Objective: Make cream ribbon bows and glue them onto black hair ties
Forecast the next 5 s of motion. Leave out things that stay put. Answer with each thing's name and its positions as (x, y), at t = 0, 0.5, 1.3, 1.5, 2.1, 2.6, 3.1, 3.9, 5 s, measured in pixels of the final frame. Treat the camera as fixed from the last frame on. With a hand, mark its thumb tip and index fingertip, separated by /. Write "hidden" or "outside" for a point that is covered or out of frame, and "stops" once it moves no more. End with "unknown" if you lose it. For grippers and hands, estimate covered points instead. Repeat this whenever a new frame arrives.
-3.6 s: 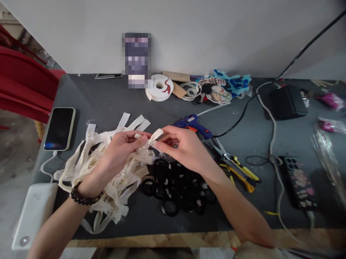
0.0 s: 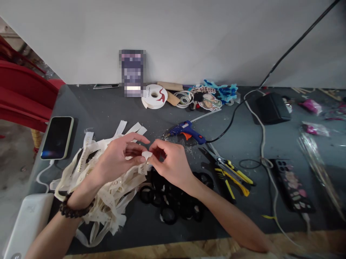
left hand: (149, 157)/(148, 145) (150, 161)/(148, 148) (140, 150)/(144, 130) (141, 149)/(146, 130) (147, 151)/(146, 142) (145, 147)/(147, 142) (146, 149)/(147, 144) (145, 161)/(141, 166) (146, 160)/(146, 162)
right hand: (146, 155)/(152, 158) (146, 158)/(152, 161) (145, 154)/(146, 155) (147, 153)/(151, 160) (147, 155)/(150, 161) (147, 155)/(148, 159) (145, 158)/(148, 163) (149, 164)/(160, 170) (153, 155)/(151, 157)

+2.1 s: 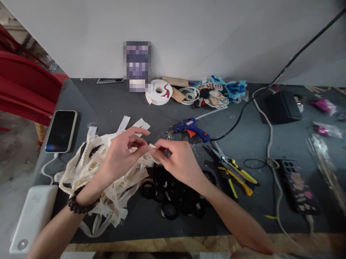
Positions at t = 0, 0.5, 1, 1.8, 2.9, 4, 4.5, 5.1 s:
cream ribbon bow: (150, 149) (151, 146) (151, 149) (151, 156) (153, 154) (151, 151) stops
left hand: (150, 146)/(150, 137) (149, 143)/(151, 138) (150, 144)/(151, 139) (148, 157)/(144, 161) (149, 155)/(149, 157) (152, 152)/(148, 156) (152, 150)/(148, 154) (149, 148)/(147, 151)
right hand: (150, 151)/(153, 157) (151, 150)/(151, 155) (148, 154)/(151, 158) (152, 159)/(163, 166) (156, 151)/(154, 152) (157, 153)/(148, 150) (158, 151)/(155, 151) (157, 149)/(148, 144)

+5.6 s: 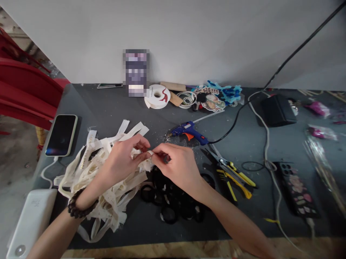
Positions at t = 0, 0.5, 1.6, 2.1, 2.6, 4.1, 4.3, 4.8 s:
left hand: (148, 153)/(149, 150) (147, 151)/(148, 154) (150, 155)/(145, 158) (151, 152)/(146, 155) (151, 155)/(145, 153) (147, 150)/(146, 140) (150, 152)/(147, 142) (153, 157)/(150, 147)
right hand: (154, 155)/(153, 158) (156, 153)/(157, 158) (154, 155)/(154, 157) (157, 154)/(156, 157) (157, 153)/(152, 154) (151, 153)/(150, 151) (153, 152)/(152, 155) (154, 153)/(153, 156)

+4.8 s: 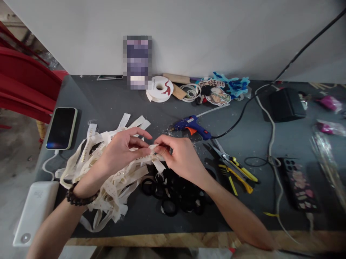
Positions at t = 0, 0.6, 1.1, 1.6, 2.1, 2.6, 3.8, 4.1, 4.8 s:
cream ribbon bow: (153, 150) (151, 148) (151, 148) (155, 140) (154, 142) (153, 145) (156, 155) (155, 156) (154, 146)
left hand: (154, 150)/(151, 140) (151, 146)/(147, 135) (148, 146)/(147, 139) (150, 141)/(151, 142) (153, 144)/(152, 142) (153, 146)/(150, 148) (158, 156)/(151, 148) (156, 160)/(152, 153) (154, 148)/(152, 149)

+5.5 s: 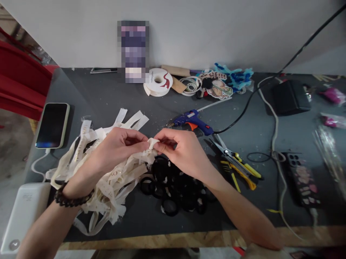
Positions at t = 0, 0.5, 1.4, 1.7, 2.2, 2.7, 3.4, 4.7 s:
cream ribbon bow: (152, 145) (152, 142) (154, 142) (154, 143) (151, 143) (150, 138) (148, 138) (161, 152)
left hand: (152, 145)/(151, 149) (149, 140)/(149, 135) (154, 144)/(154, 145) (153, 145)/(150, 147) (148, 146)/(143, 142) (150, 140)/(144, 123) (149, 131)/(141, 135) (152, 153)/(157, 157)
right hand: (153, 145)/(153, 148) (153, 139)/(155, 142) (154, 137)/(156, 141) (155, 139)/(157, 142) (152, 141)/(155, 144) (152, 143)/(154, 144) (152, 142)/(153, 140) (192, 123)/(206, 119)

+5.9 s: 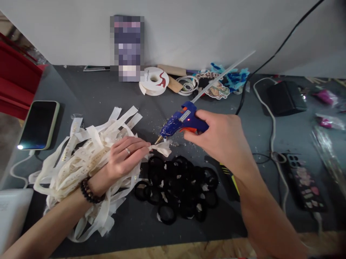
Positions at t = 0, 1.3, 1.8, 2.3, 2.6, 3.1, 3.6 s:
cream ribbon bow: (155, 147) (154, 149) (154, 149) (153, 148) (154, 148) (154, 143) (153, 139)
right hand: (187, 131)/(197, 131) (186, 130)/(194, 133) (185, 131)/(191, 132) (185, 123)/(194, 120) (183, 122)/(193, 120) unknown

